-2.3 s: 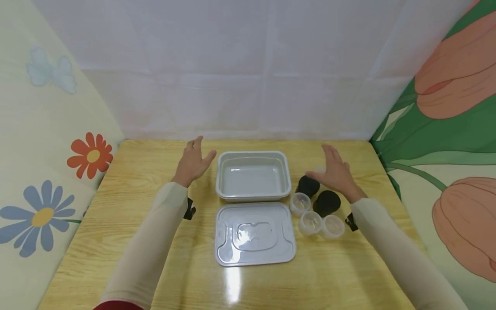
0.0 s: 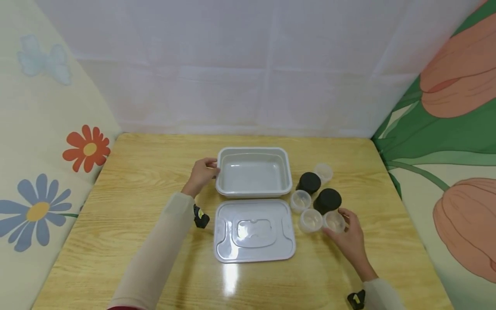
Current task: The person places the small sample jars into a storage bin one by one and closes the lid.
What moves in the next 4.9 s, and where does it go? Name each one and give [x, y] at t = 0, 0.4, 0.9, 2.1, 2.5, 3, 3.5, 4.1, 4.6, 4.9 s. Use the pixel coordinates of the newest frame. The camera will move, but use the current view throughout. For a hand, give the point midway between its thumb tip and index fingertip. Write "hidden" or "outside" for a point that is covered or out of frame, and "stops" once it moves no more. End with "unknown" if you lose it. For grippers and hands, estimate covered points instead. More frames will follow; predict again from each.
small clear plastic jar: [334, 223] [334, 221] [333, 217] [344, 208] [343, 200] [331, 195] [320, 190] [308, 182] [302, 177] [298, 174]
right hand: [323, 219] [321, 218] [320, 214] [332, 204] [331, 197] [319, 190] [309, 187] [297, 179] [290, 174] [286, 171]

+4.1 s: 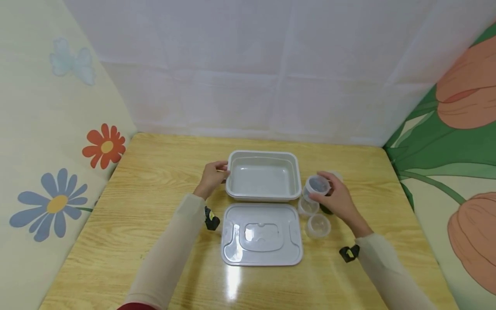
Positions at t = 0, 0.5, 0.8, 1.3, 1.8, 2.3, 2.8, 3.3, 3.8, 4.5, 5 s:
small clear plastic jar: [317, 188] [311, 182] [308, 179] [301, 175] [290, 173] [282, 172] [271, 171] [259, 168] [249, 167] [244, 168] [243, 168]
right hand: [306, 184] [299, 179] [295, 176] [289, 173] [277, 170] [269, 170] [259, 169] [247, 167] [238, 166] [233, 168] [233, 169]

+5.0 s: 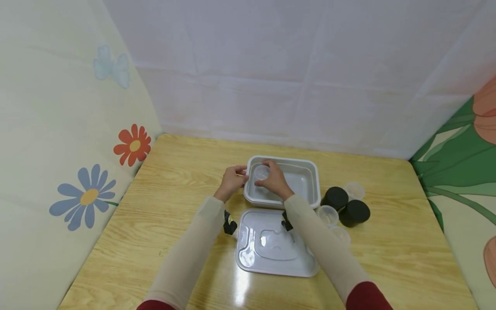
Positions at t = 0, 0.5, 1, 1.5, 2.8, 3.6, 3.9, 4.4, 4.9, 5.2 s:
right hand: [251, 173] [252, 172] [261, 171] [267, 171] [284, 183] [298, 192] [303, 196] [310, 203] [315, 211] [318, 216]

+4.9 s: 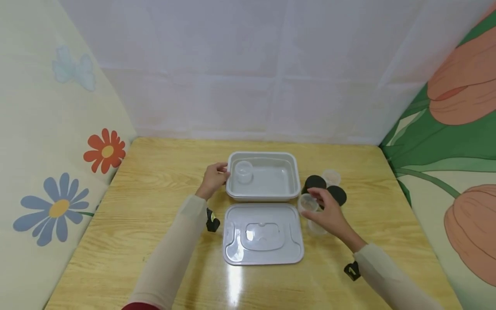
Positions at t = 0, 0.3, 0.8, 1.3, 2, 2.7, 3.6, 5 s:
small clear plastic jar: [317, 227] [317, 227] [317, 227] [317, 227] [319, 224] [319, 224] [317, 225] [315, 215]
right hand: [297, 201] [300, 205] [305, 210] [307, 215] [307, 219] [308, 220] [306, 221] [304, 213]

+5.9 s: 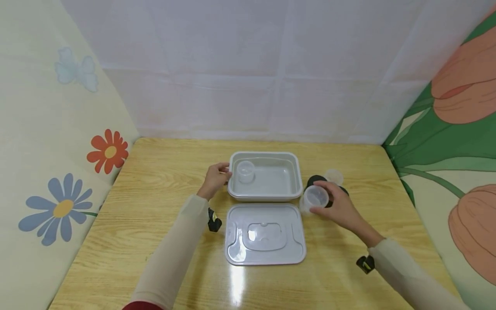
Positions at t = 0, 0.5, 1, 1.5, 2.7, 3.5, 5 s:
small clear plastic jar: [315, 198] [311, 188] [302, 180] [294, 177] [274, 178] [259, 180] [247, 181]
right hand: [304, 196] [299, 186] [292, 178] [282, 175] [261, 175] [247, 180] [234, 182]

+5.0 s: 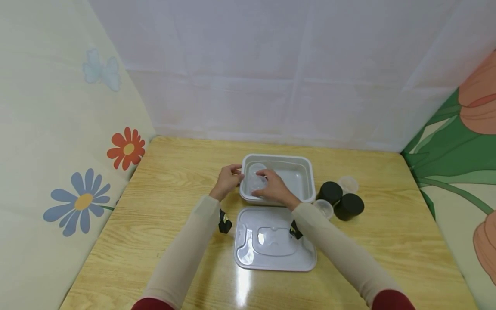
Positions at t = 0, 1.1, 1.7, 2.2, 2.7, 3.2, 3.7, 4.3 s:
right hand: [246, 184] [244, 184] [246, 184] [253, 181] [263, 179] [273, 178] [288, 180] [309, 185]

